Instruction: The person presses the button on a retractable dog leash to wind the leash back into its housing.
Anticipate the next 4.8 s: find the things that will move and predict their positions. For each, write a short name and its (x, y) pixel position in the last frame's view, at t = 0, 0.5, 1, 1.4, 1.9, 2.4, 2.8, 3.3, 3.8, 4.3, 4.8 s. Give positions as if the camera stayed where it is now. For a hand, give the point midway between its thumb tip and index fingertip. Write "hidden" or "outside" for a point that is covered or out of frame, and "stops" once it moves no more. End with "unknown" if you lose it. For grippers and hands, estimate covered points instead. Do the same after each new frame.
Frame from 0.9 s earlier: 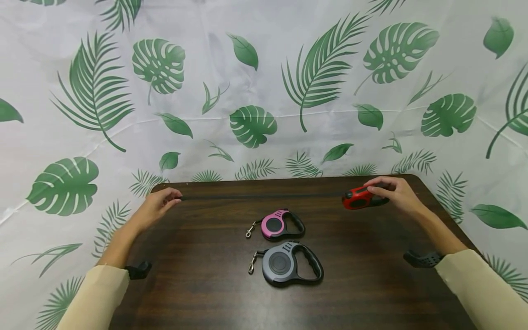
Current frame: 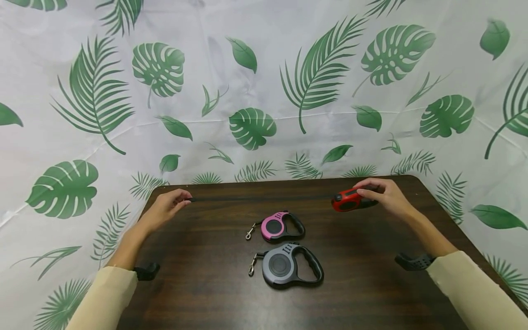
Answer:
red retractable dog leash: (353, 200) (348, 201) (344, 202) (341, 202) (336, 203) (329, 202) (325, 202) (321, 202) (317, 202) (313, 203) (310, 204)
left hand: (193, 200) (198, 200) (202, 201) (207, 202) (213, 202) (222, 201) (227, 202) (232, 202) (237, 203) (245, 205) (252, 206)
right hand: (359, 190) (355, 191) (349, 195) (346, 196) (342, 196) (335, 195) (331, 195) (327, 196) (322, 196) (318, 197) (317, 197)

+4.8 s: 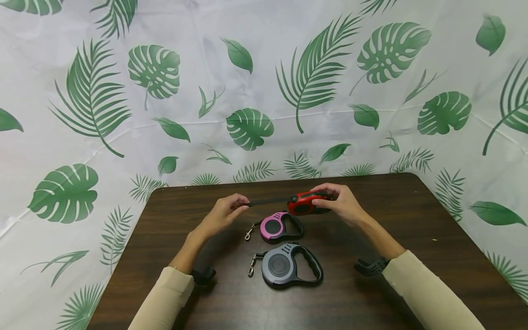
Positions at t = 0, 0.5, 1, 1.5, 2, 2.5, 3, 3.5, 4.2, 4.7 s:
red retractable dog leash: (309, 204) (305, 204) (302, 205) (298, 207) (295, 205) (288, 206) (272, 207) (247, 210) (225, 223) (221, 236)
left hand: (250, 206) (257, 206) (264, 207) (271, 207) (276, 205) (278, 204) (265, 204) (241, 207) (219, 219) (215, 227)
right hand: (315, 197) (310, 197) (307, 198) (303, 200) (301, 197) (295, 197) (278, 198) (256, 201) (235, 212) (233, 224)

